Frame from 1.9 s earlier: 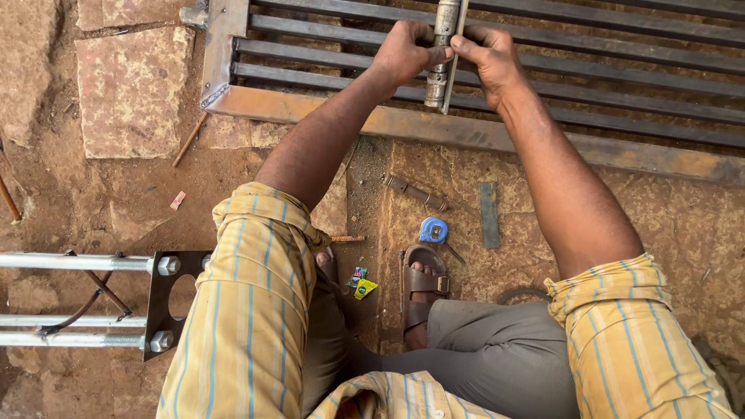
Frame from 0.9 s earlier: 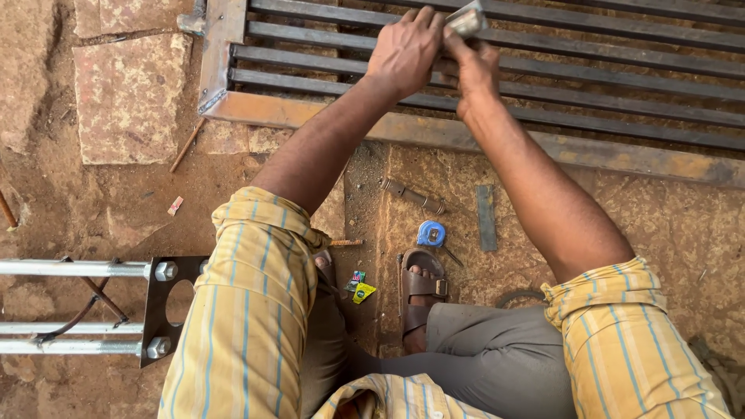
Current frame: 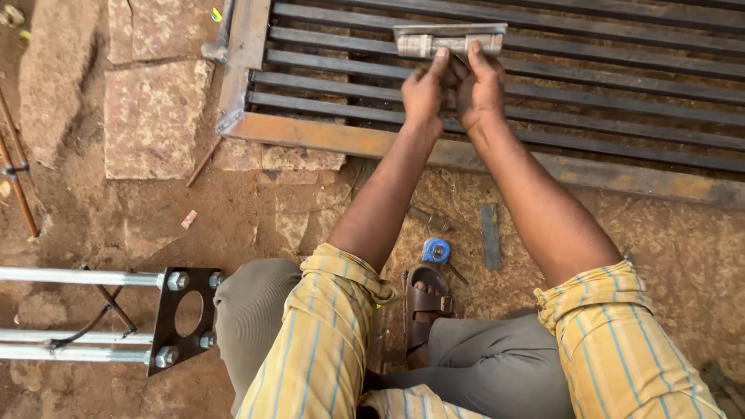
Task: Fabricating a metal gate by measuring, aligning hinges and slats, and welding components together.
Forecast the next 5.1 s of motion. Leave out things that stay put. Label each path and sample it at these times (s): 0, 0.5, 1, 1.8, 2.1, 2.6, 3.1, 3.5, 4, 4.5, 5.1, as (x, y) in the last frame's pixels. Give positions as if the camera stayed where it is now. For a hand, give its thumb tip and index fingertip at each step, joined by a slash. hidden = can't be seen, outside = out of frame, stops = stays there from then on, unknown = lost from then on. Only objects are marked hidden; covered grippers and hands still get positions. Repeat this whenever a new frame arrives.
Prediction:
steel barrel hinge with flat plate: (449, 41) (426, 54) (399, 104) (430, 128) (430, 127) (432, 130) (432, 130) (430, 128) (424, 123) (418, 124) (410, 128)
left hand: (445, 51)/(448, 61) (417, 62)/(418, 58) (391, 106)/(391, 108) (429, 133)/(423, 133) (419, 139)/(414, 130) (425, 141)/(421, 130) (427, 136)/(427, 132) (428, 135)/(423, 137) (428, 134)/(422, 131) (415, 131)/(405, 126) (411, 133)/(409, 127)
right hand: (476, 46)/(464, 49) (447, 67)/(440, 59) (469, 84)/(458, 81) (432, 126)/(429, 119) (431, 124)/(428, 111) (432, 123)/(430, 108) (433, 125)/(429, 115) (431, 122)/(432, 110) (424, 120)/(426, 109) (415, 115)/(416, 109) (408, 119)/(411, 115)

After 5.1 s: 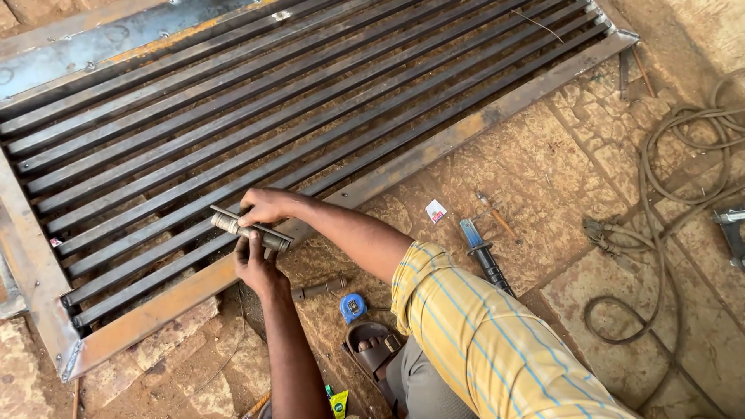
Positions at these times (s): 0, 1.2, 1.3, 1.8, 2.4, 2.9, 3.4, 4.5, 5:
steel barrel hinge with flat plate: (250, 230) (237, 254) (241, 264) (214, 290) (186, 306) (225, 297) (227, 286) (207, 349) (210, 337)
left hand: (250, 236)/(247, 232) (234, 258)/(233, 252) (232, 264)/(231, 260) (206, 291)/(207, 288) (176, 312)/(181, 305) (217, 300)/(224, 295) (219, 289)/(228, 291) (210, 339)/(212, 334) (203, 335)/(211, 336)
right hand: (243, 225)/(246, 218) (235, 219)/(234, 213) (235, 205)/(237, 202) (266, 213)/(264, 213) (296, 293)/(283, 300) (315, 311)/(308, 325) (321, 315)/(316, 318) (299, 238)/(291, 225) (301, 241)/(289, 224)

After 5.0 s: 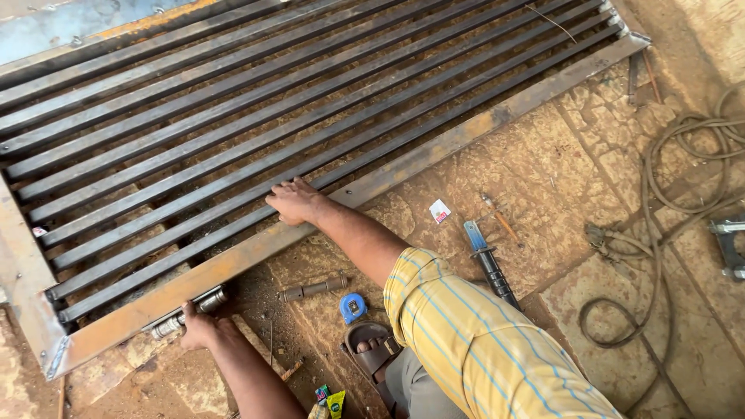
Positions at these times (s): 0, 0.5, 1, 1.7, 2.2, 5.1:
steel barrel hinge with flat plate: (187, 313) (187, 319) (193, 309) (195, 298) (193, 296) (189, 305)
left hand: (180, 311)/(189, 312) (189, 308)/(194, 312) (190, 296)/(181, 310) (193, 288)/(188, 312) (191, 285)/(185, 311) (61, 276)/(52, 249)
right hand: (285, 219)/(272, 201) (283, 224)/(268, 204) (279, 214)/(270, 198) (282, 211)/(265, 185) (284, 240)/(264, 211) unknown

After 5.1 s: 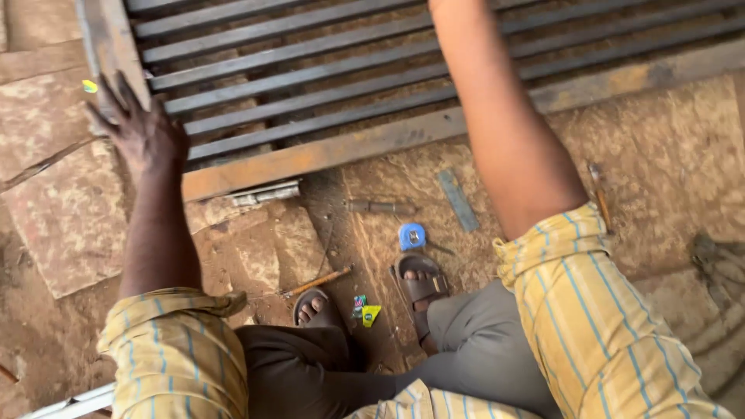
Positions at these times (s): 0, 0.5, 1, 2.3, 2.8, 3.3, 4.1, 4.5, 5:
left hand: (163, 121)/(157, 91) (146, 137)/(118, 120) (140, 149)/(114, 153) (149, 132)/(131, 152) unknown

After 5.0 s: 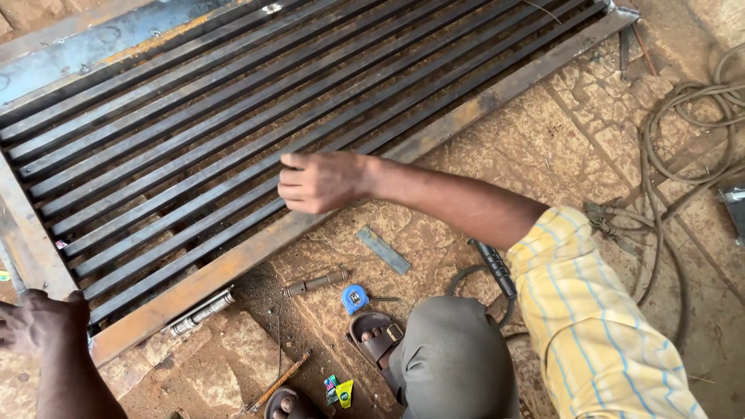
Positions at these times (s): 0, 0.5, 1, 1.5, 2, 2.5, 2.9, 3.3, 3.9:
left hand: (76, 299)/(23, 300) (78, 293)/(42, 312) (84, 283)/(24, 285) (82, 295)/(37, 286) (61, 271)/(30, 268) (69, 293)/(16, 287) (72, 288)/(30, 279) (79, 288)/(31, 281) (78, 286)/(37, 284)
right hand: (285, 184)/(307, 182) (307, 6)/(313, 9) (315, 83)/(317, 85) outside (294, 158)/(294, 145) (314, 179)/(312, 163) (320, 183)/(317, 168) stops

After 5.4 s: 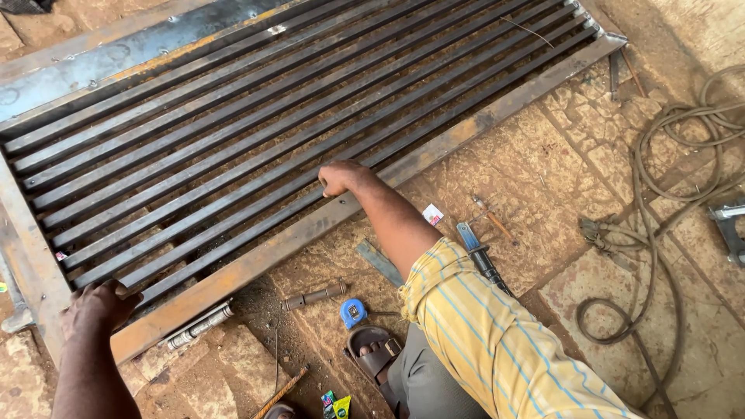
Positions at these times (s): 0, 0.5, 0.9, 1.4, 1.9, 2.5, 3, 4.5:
left hand: (144, 296)/(117, 283) (147, 298)/(127, 289) (153, 297)/(131, 289) (150, 303)/(135, 289) (161, 281)/(155, 266) (209, 249)/(200, 243) (246, 239)/(224, 231) (170, 221)/(112, 198)
right hand: (327, 198)/(327, 186) (327, 198)/(327, 187) (328, 200)/(330, 190) (329, 200)/(330, 191) (270, 195)/(276, 174) (192, 290)/(152, 263) (181, 278)/(159, 255) (323, 20)/outside

